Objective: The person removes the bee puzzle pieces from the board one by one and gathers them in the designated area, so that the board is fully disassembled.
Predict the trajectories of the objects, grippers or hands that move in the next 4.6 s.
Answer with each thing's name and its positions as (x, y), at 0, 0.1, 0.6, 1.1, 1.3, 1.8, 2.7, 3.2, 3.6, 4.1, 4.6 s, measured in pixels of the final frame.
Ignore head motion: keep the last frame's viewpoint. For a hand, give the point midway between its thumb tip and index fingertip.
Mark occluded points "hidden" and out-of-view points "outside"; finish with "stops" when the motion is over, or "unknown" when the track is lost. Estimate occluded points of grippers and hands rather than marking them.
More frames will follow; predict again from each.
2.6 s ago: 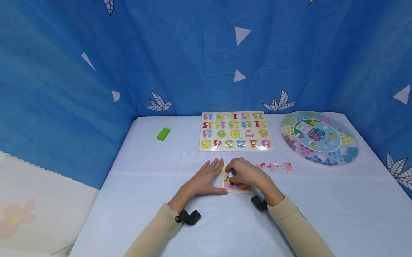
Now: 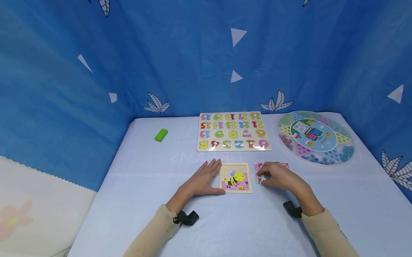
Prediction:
right hand: (259, 183) (259, 183) (259, 183) (259, 182) (259, 182) (257, 182) (242, 180) (233, 179) stops

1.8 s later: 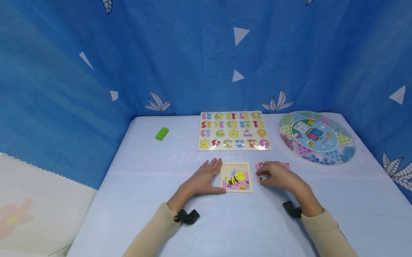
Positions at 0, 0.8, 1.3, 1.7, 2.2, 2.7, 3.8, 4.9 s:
puzzle piece with striped bee body: (234, 177) (234, 177) (235, 177) (235, 177) (235, 176) (234, 175) (235, 175) (247, 176)
right hand: (258, 182) (242, 180) (234, 179) (234, 178) (234, 178) (234, 178) (235, 177) (248, 178)

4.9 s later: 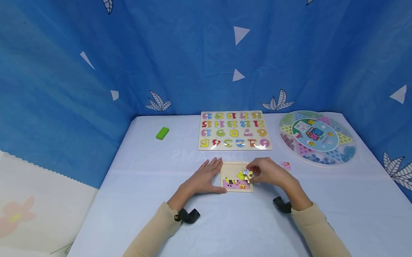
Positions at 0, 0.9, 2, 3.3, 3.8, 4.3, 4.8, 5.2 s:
puzzle piece with striped bee body: (248, 176) (266, 177) (277, 179) (277, 179) (275, 178) hidden hidden hidden
right hand: (249, 177) (267, 179) (277, 181) (278, 181) (273, 180) (261, 179) (247, 179) (242, 179)

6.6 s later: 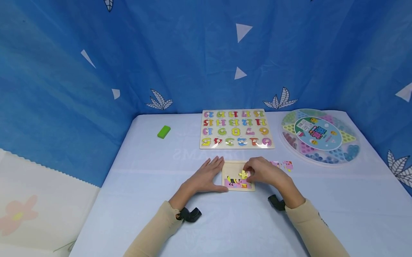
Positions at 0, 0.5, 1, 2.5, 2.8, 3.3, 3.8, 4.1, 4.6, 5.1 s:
puzzle piece with yellow bee face: (245, 175) (245, 175) (244, 175) (278, 176) (283, 177) (290, 177) stops
right hand: (245, 179) (246, 179) (245, 179) (279, 180) (286, 182) (294, 181) (293, 182) (293, 182) (293, 182) (289, 179)

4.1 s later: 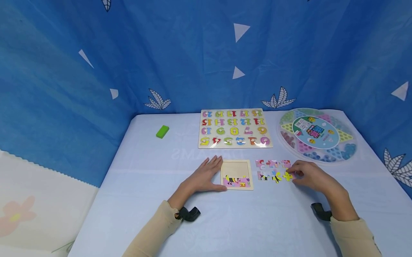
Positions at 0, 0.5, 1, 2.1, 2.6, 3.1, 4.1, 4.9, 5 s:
right hand: (291, 181) (291, 180) (287, 178) (248, 178) (235, 183) (228, 182) stops

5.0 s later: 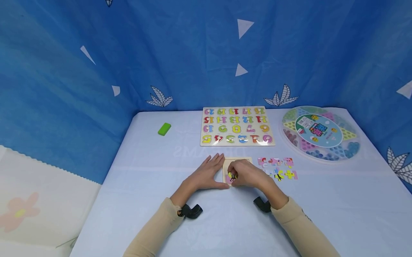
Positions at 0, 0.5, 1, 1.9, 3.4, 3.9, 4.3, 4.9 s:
pink corner puzzle piece with bee abdomen: (230, 178) (231, 178) (236, 179) (259, 185) (266, 188) stops
right hand: (230, 181) (230, 181) (236, 180) (260, 188) (267, 192) (267, 190) (256, 184) (238, 181)

